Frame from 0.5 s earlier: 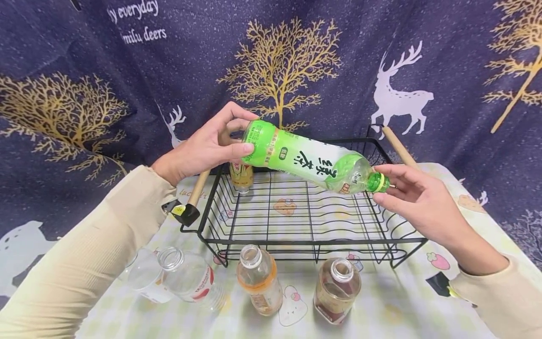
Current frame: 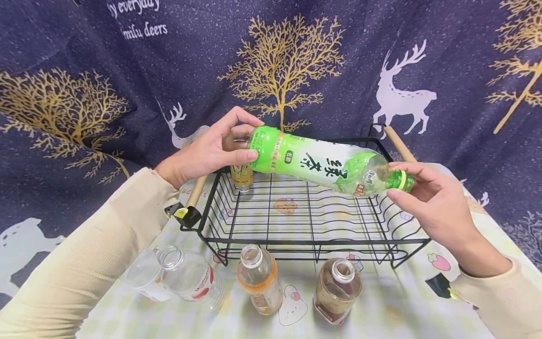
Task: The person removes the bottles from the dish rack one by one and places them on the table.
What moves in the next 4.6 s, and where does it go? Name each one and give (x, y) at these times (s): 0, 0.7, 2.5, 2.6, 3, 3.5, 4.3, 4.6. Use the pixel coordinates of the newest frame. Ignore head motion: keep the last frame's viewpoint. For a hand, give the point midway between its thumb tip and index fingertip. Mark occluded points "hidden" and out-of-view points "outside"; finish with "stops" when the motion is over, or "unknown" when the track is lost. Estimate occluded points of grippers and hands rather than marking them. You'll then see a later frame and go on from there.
green tea plastic bottle: (324, 164) (360, 170) hidden hidden hidden (435, 256) (409, 278) (408, 282)
left hand: (258, 140) (275, 163) (213, 166) (211, 168) (206, 173) stops
right hand: (390, 182) (425, 159) unknown

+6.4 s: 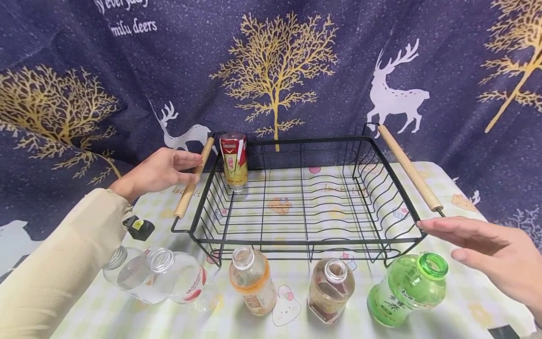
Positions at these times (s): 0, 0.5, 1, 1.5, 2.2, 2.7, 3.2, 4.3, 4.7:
left hand: (200, 169) (207, 160) (217, 147) (221, 141) (224, 136) (226, 141) (228, 143) (234, 141) (233, 133)
right hand: (440, 238) (442, 210) (440, 197) (433, 193) (427, 192) stops

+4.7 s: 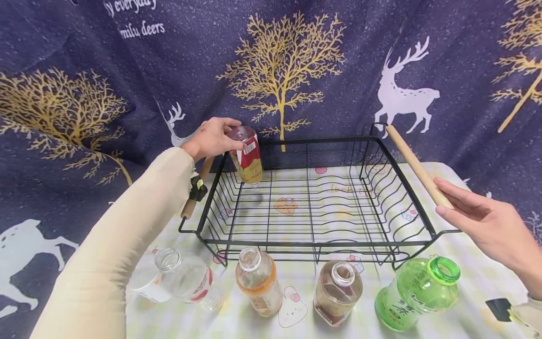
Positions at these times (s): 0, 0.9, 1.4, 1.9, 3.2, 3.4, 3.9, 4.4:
red and gold labeled plastic bottle: (247, 155) (259, 155) (267, 152) (275, 151) (296, 153) (300, 155) (312, 158) (325, 160)
left hand: (240, 134) (236, 136) (235, 138) (234, 140) (246, 148) (248, 149) (257, 152) (267, 152)
right hand: (440, 193) (440, 193) (440, 193) (440, 193) (428, 176) (424, 175) (406, 169) (389, 169)

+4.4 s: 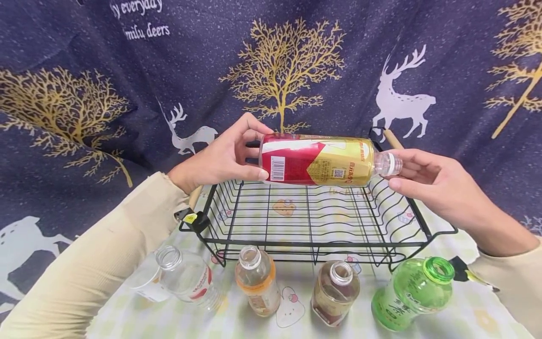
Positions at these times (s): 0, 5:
left hand: (269, 153) (208, 178)

